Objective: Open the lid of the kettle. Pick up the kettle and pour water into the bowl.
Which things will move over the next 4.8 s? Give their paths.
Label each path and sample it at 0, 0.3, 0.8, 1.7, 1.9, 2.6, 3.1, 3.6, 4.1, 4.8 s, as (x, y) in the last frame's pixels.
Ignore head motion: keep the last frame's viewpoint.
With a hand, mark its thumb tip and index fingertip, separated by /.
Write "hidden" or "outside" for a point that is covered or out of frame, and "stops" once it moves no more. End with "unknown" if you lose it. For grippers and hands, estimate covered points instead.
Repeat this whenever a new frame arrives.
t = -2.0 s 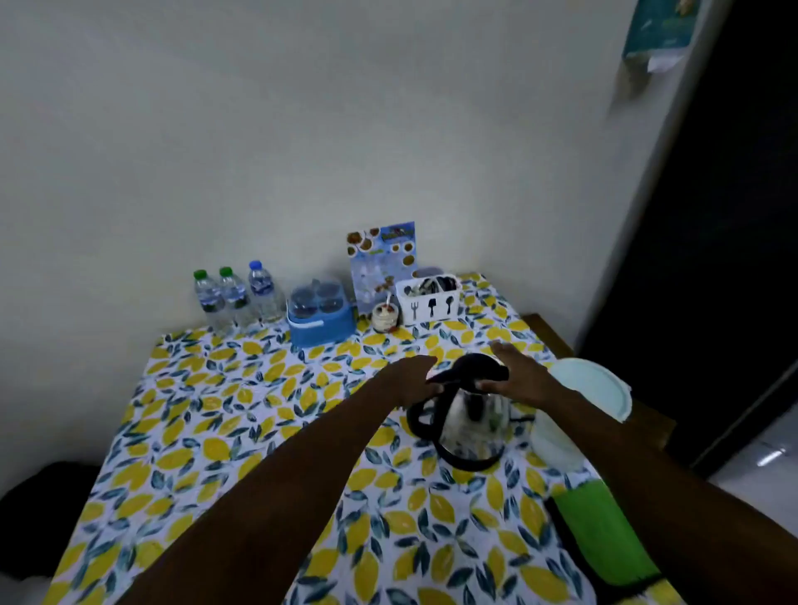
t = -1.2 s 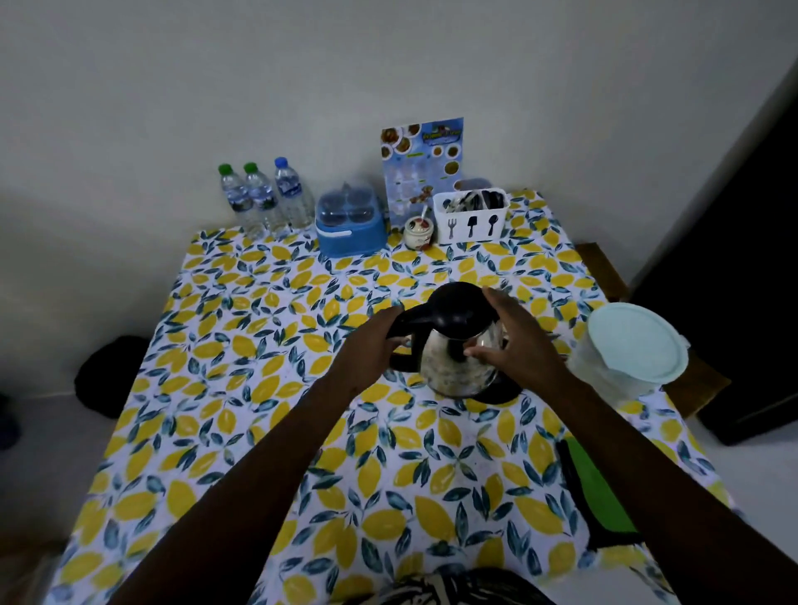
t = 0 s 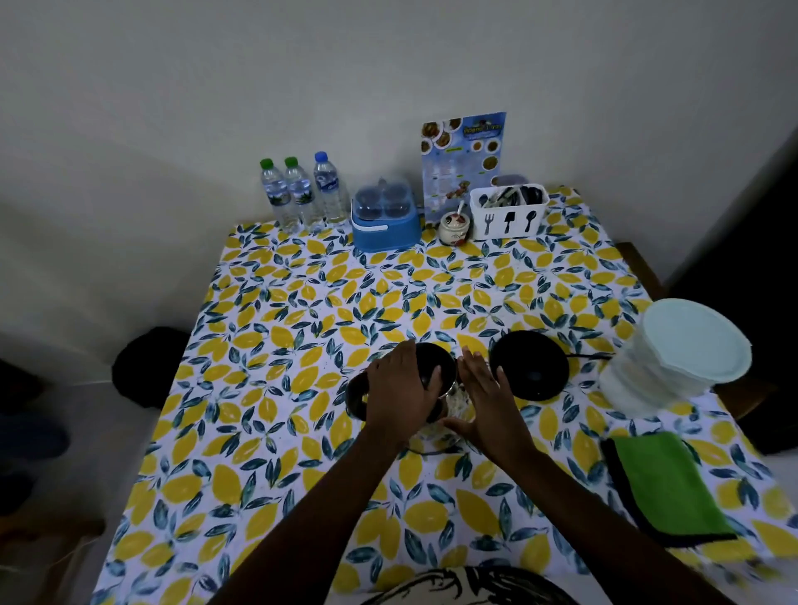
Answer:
steel electric kettle with black lid and handle: (430, 404) (430, 400) (423, 402) (417, 391) stops
plastic pitcher with pale green lid: (673, 357) (673, 357) (673, 357) (673, 357) (673, 357) (676, 345) (666, 350) (663, 348) (603, 336) (511, 347)
left hand: (439, 366)/(412, 344) (396, 348)/(398, 328) (352, 360)/(330, 342) (566, 390)/(571, 355) (630, 379)/(635, 351) (737, 393)/(720, 329) (708, 389)/(717, 331) (698, 388)/(717, 338) (646, 378)/(659, 309) (546, 374)/(521, 307)
right hand: (438, 411)/(460, 362) (437, 418)/(458, 359) (427, 429)/(449, 368) (587, 432)/(632, 398) (674, 427)/(711, 398) (745, 331)/(718, 341) (728, 319)/(702, 357) (727, 343)/(716, 353) (666, 309)/(668, 328) (542, 289)/(560, 310)

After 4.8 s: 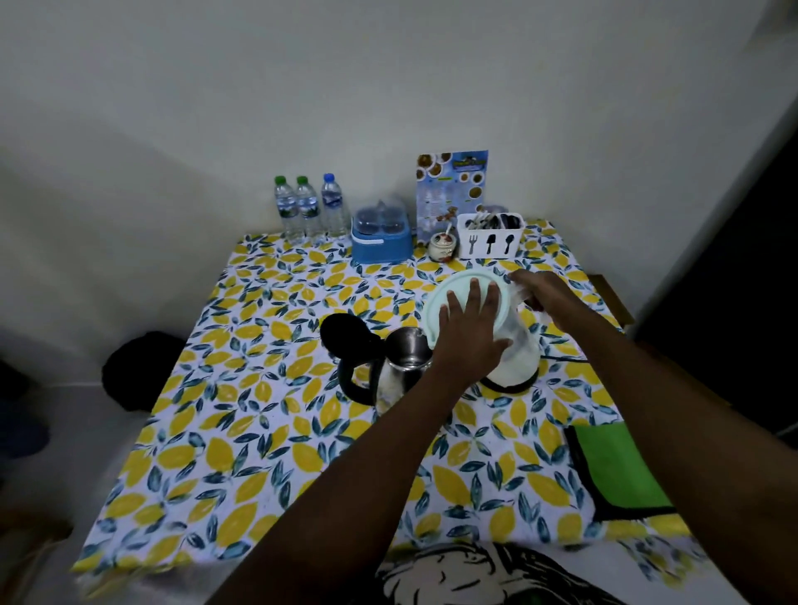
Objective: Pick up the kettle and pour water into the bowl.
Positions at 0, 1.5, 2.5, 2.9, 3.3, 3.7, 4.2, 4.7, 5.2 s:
plastic pitcher with pale green lid: (483, 324) (475, 320) (472, 318) (490, 328) (553, 346) (611, 354) (630, 353) (633, 358) (633, 358)
left hand: (509, 341)/(490, 287) (499, 334)/(471, 282) (494, 334)/(471, 280) (522, 346)/(514, 292) (589, 369)/(593, 318) (643, 380)/(652, 334) (664, 384)/(661, 339) (585, 348)/(580, 326) (406, 336)/(404, 319)
right hand: (508, 276)/(522, 293) (490, 267)/(506, 277) (491, 266)/(513, 279) (530, 287)/(541, 303) (605, 321)/(604, 330) (667, 338)/(668, 346) (691, 344)/(672, 344) (621, 343)/(633, 317) (442, 391)/(461, 336)

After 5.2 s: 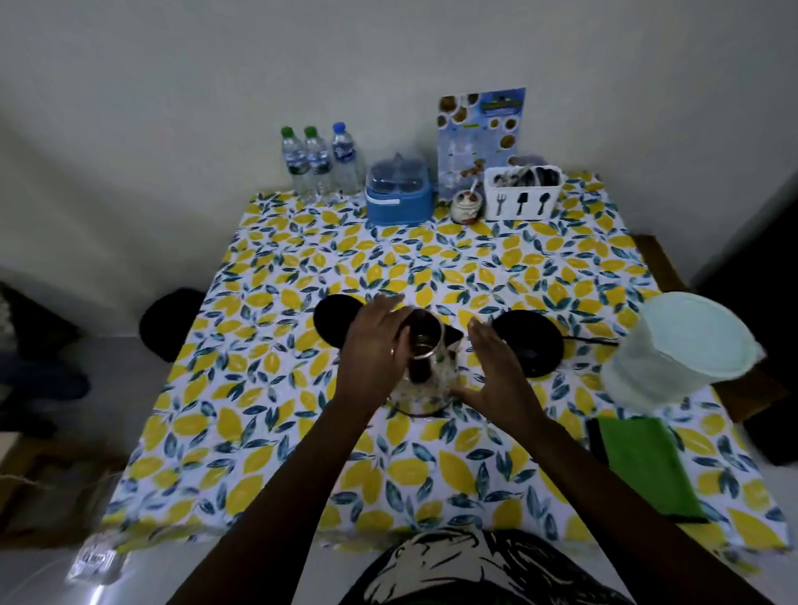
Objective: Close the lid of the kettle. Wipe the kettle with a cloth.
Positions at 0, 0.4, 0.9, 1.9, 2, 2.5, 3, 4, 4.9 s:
steel electric kettle with black lid and handle: (423, 365) (416, 363) (420, 369) (409, 357) (409, 357) (409, 357) (409, 357) (409, 365) (421, 361)
green cloth with black edge: (646, 465) (646, 465) (646, 465) (646, 465) (646, 465) (640, 454) (616, 427) (395, 321) (472, 346)
left hand: (404, 327)/(405, 306) (371, 325)/(339, 283) (437, 350)/(424, 303) (476, 361)/(474, 334) (511, 380)/(510, 354) (586, 460)/(586, 433) (568, 437)/(568, 412) (370, 347)/(366, 330) (415, 343)/(393, 312)
right hand: (446, 386)/(471, 324) (425, 374)/(454, 321) (432, 374)/(457, 320) (480, 391)/(496, 343) (513, 403)/(534, 360) (605, 482)/(620, 456) (622, 445)/(615, 435) (387, 315)/(399, 307) (458, 318)/(450, 323)

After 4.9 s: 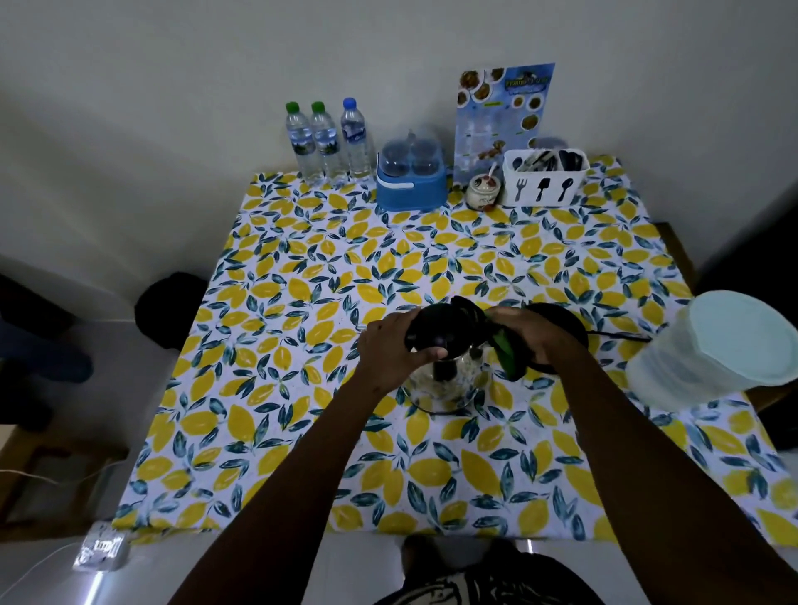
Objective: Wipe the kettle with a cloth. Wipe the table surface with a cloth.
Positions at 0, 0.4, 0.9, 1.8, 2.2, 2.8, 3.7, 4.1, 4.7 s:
steel electric kettle with black lid and handle: (444, 359) (441, 357) (436, 359) (440, 357) (445, 346) (447, 308) stops
green cloth with black edge: (501, 346) (480, 331) (488, 336) (472, 398) (496, 384) (497, 372) (451, 389) (456, 419) (479, 423)
left hand: (448, 346)/(418, 310) (453, 350)/(427, 310) (447, 352)/(425, 307) (414, 354)/(410, 313) (400, 332)/(393, 313) (417, 298)/(411, 286) (378, 455)/(347, 416) (372, 482)/(341, 419) (372, 481)/(341, 418)
right hand: (487, 316)/(478, 321) (462, 298)/(452, 313) (482, 346)/(487, 329) (444, 411)/(474, 388) (483, 402)/(488, 376) (489, 401)/(500, 377) (432, 417)/(430, 384) (450, 460)/(430, 427) (465, 447)/(462, 412)

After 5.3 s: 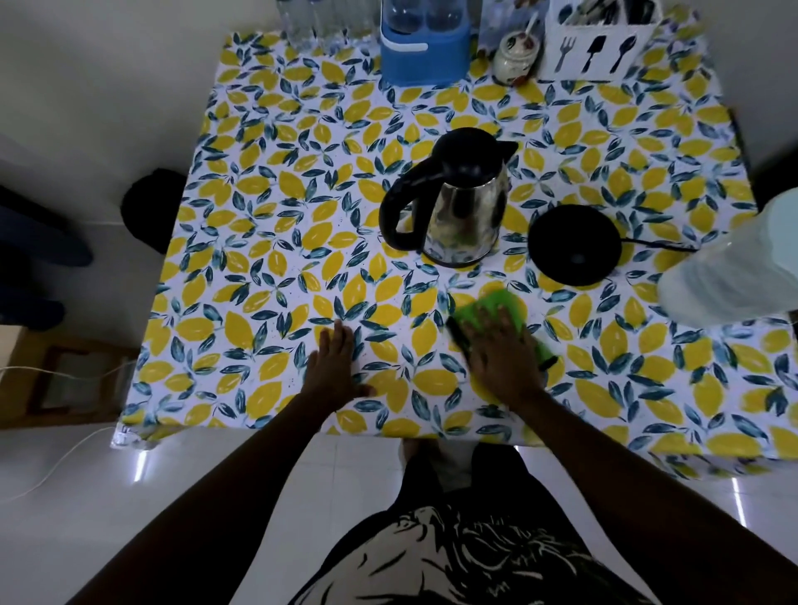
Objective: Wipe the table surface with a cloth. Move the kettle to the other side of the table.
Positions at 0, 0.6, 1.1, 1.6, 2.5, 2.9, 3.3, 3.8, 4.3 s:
steel electric kettle with black lid and handle: (461, 201) (461, 201) (461, 201) (461, 201) (465, 205) (459, 206) (495, 188) (597, 206) (593, 214)
green cloth with black edge: (497, 328) (488, 342) (474, 341) (627, 375) (622, 390) stops
left hand: (377, 391)/(346, 328) (377, 391)/(345, 326) (419, 378)/(397, 328) (525, 380)/(516, 330) (441, 197)/(425, 162) (419, 198)/(410, 175) (461, 161)/(447, 137) (576, 165)/(569, 141) (573, 182)/(568, 156)
right hand: (473, 349)/(468, 316) (464, 363)/(455, 332) (465, 353)/(461, 341) (588, 380)/(612, 357) (481, 213)/(504, 129) (465, 220)/(483, 135) (505, 204)/(549, 110) (616, 211)/(688, 126) (609, 225)/(678, 145)

